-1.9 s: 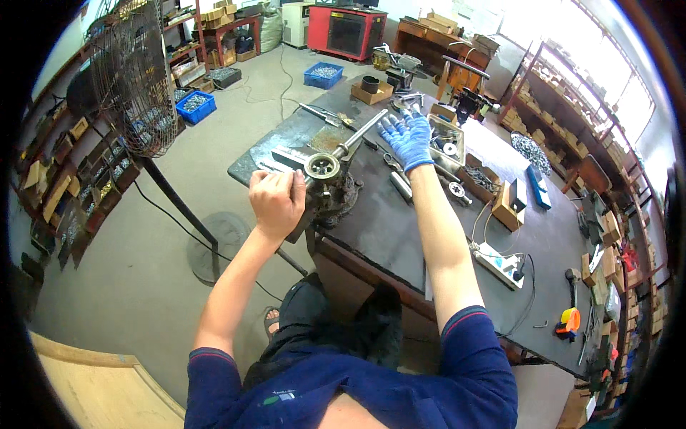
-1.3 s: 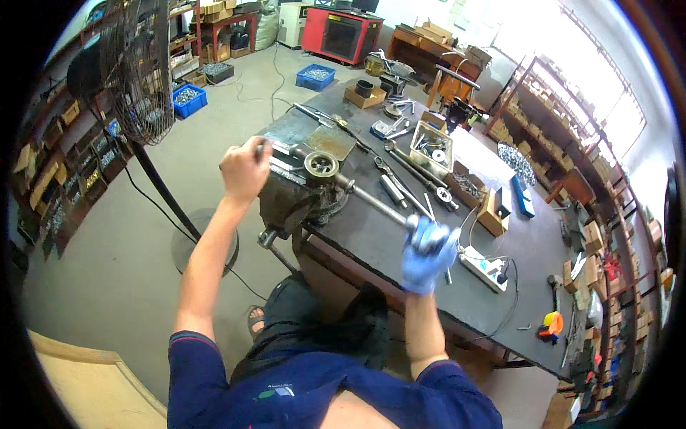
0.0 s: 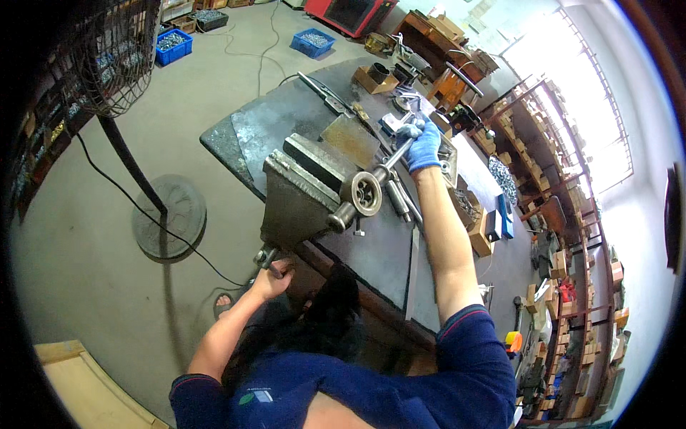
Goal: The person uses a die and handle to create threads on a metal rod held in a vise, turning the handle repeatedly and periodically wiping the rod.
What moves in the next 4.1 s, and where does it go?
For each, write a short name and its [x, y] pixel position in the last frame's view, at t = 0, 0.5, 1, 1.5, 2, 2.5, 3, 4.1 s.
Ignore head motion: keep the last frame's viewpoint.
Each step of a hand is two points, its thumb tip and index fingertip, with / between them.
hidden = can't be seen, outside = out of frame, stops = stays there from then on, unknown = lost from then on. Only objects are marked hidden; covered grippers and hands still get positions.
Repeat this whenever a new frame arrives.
steel die holder with long handle: [377, 177] [377, 208] [387, 188] [392, 177] [359, 213] [363, 164] [400, 185] [411, 164]
right hand: [425, 114]/[425, 123] [440, 334]/[427, 334] [209, 125]/[200, 128] [443, 138]/[443, 141] [320, 386]/[346, 375] [259, 92]/[263, 93] [473, 192]/[470, 213] [422, 102]/[426, 114]

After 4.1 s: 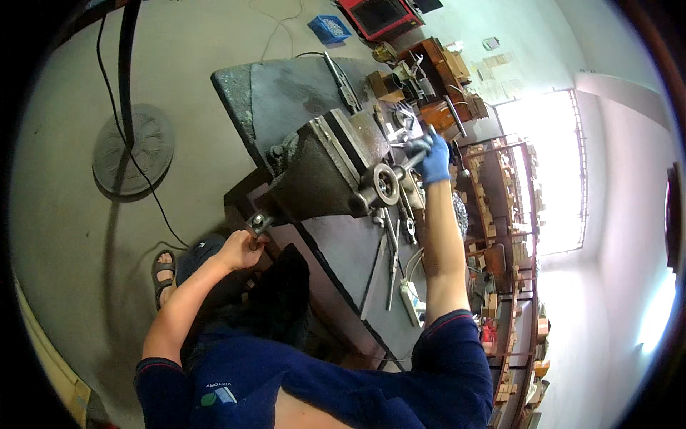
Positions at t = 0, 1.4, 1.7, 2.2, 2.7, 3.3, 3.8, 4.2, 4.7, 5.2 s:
steel die holder with long handle: [393, 175] [390, 165] [396, 188] [391, 223] [373, 175] [354, 148] [343, 147] [342, 152] [362, 181] [401, 225]
steel vise handle bar: [255, 236] [256, 237] [253, 234] [241, 224] [244, 227] [247, 231] [233, 235] [220, 232] [228, 226] [238, 230]
left hand: [261, 245]/[263, 243] [262, 247]/[265, 244] [264, 245]/[268, 242] [255, 238]/[259, 236] [255, 238]/[258, 237] [259, 242]/[261, 240] [253, 244]/[256, 241] [243, 239]/[245, 235] [248, 239]/[250, 237] [244, 255]/[240, 245]
right hand: [432, 125]/[432, 137] [410, 93]/[408, 98] [449, 183]/[448, 200] [369, 361]/[368, 349] [190, 94]/[206, 86] [304, 32]/[318, 46] [324, 22]/[329, 47] [418, 88]/[414, 106] [446, 214]/[435, 225] [424, 332]/[397, 341]

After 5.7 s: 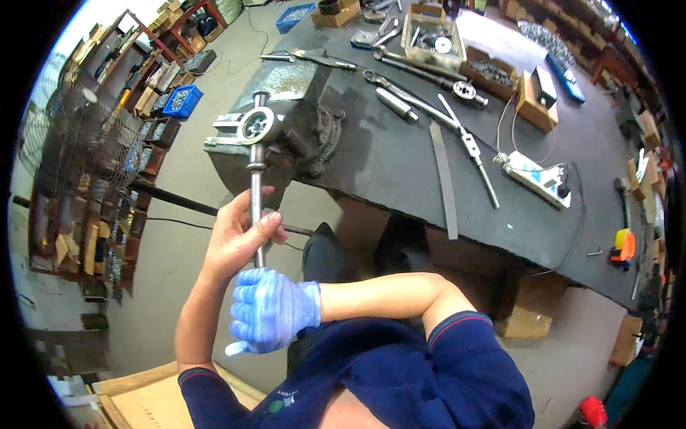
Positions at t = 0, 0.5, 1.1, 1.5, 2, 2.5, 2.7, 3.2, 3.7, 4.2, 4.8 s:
steel die holder with long handle: [257, 157] [238, 163] [223, 166] [228, 161] [249, 154] [247, 129] [251, 168] [304, 202] [296, 221] [299, 218] [304, 223]
steel vise handle bar: [295, 230] [295, 230] [285, 224] [300, 214] [312, 187] [233, 211] [238, 207] stops
left hand: [277, 217]/[272, 192] [264, 224]/[238, 208] [251, 215]/[228, 204] [251, 212]/[231, 200] [262, 216]/[243, 189] [247, 194]/[231, 169] [245, 252]/[255, 205] [281, 297]/[309, 269] [270, 306]/[298, 287] [275, 297]/[304, 278] [292, 288]/[316, 262]
right hand: [236, 345]/[258, 325] [291, 247]/[297, 237] [283, 248]/[299, 259] [292, 251]/[299, 256] [262, 281]/[258, 224] [217, 256]/[215, 237] [261, 272]/[257, 281] [329, 294]/[266, 262] [294, 324]/[257, 273] [281, 317]/[259, 269] [284, 309]/[272, 262]

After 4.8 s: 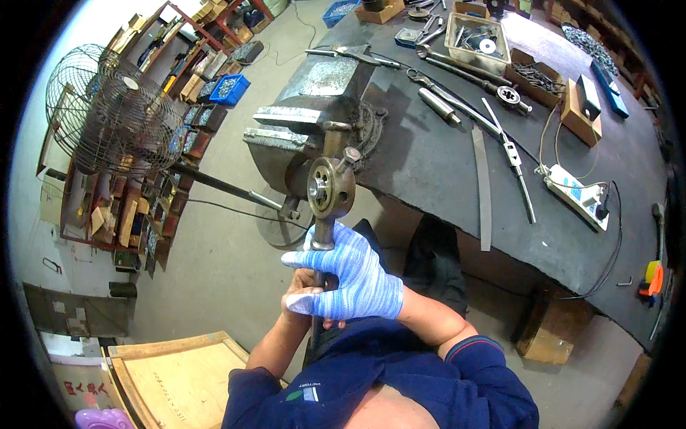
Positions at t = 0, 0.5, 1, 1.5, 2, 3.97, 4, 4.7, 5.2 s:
steel die holder with long handle: [325, 223] [341, 232] [345, 247] [337, 253] [340, 254] [315, 111] [313, 112] [318, 106] [331, 98]
steel vise handle bar: [269, 203] [269, 203] [269, 203] [269, 203] [269, 203] [288, 199] [288, 200] [334, 200] [338, 207]
left hand: [306, 285]/[332, 263] [318, 285]/[314, 246] [326, 225]/[317, 215] [315, 237]/[309, 216] [320, 240]/[312, 230] [273, 189]/[272, 187] [274, 187]/[275, 186] [313, 196]/[328, 204] [342, 215]/[345, 214]
right hand: [296, 305]/[291, 259] [311, 297]/[328, 277] [317, 305]/[341, 290] [318, 316]/[353, 303] [319, 312]/[353, 299] [313, 109]/[337, 114] [313, 111]/[337, 115] [319, 109]/[339, 115] [336, 102]/[349, 108]

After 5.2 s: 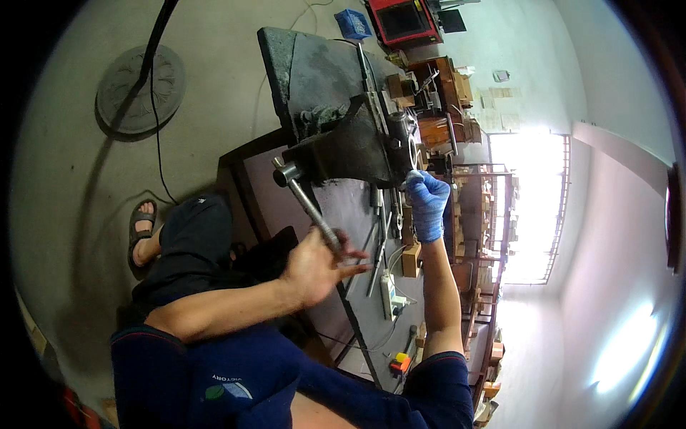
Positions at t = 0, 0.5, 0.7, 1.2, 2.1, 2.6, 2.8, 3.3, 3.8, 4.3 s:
steel die holder with long handle: [408, 163] [406, 166] [405, 165] [402, 158] [395, 158] [390, 155] [392, 155] [394, 163] [389, 156] [397, 173]
steel vise handle bar: [309, 208] [306, 96] [297, 119] [265, 189] [286, 128] [307, 212] [270, 206] [270, 196] stops
left hand: [318, 223]/[344, 237] [329, 127]/[348, 111] [279, 84]/[291, 69] [259, 240]/[257, 239] [275, 80]/[276, 83] [325, 281]/[334, 276] [286, 265]/[287, 259] [295, 239]/[288, 236] stops
right hand: [411, 173]/[403, 179] [406, 176]/[401, 179] [404, 174]/[399, 180] [400, 168]/[397, 177] [395, 169]/[393, 181] [387, 167]/[389, 181] [389, 168]/[391, 182] [401, 209]/[398, 211] [395, 199]/[401, 200] [382, 240]/[382, 225]

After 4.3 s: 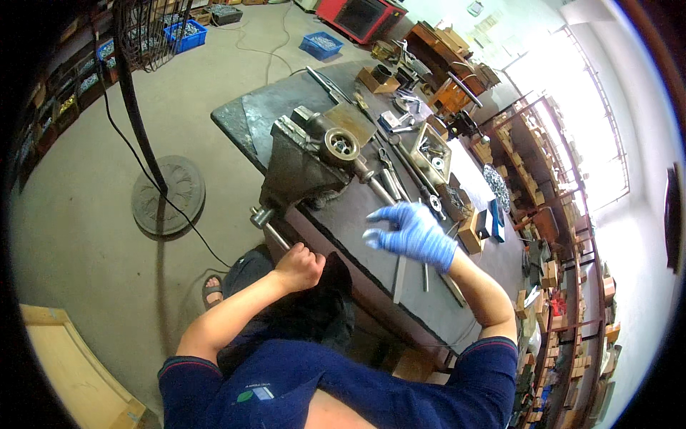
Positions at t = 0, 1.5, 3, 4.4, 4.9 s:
steel die holder with long handle: [358, 166] [360, 158] [363, 155] [364, 164] [376, 160]
steel vise handle bar: [278, 237] [276, 235] [301, 238] [248, 204] [306, 246]
left hand: [316, 263]/[311, 263] [313, 268]/[309, 270] [336, 245]/[344, 241] [244, 166]/[244, 144] [310, 257]/[327, 254]
right hand: [369, 236]/[374, 220] [402, 208]/[402, 219] [369, 174]/[380, 185] [366, 180]/[374, 195] [377, 176]/[386, 193]

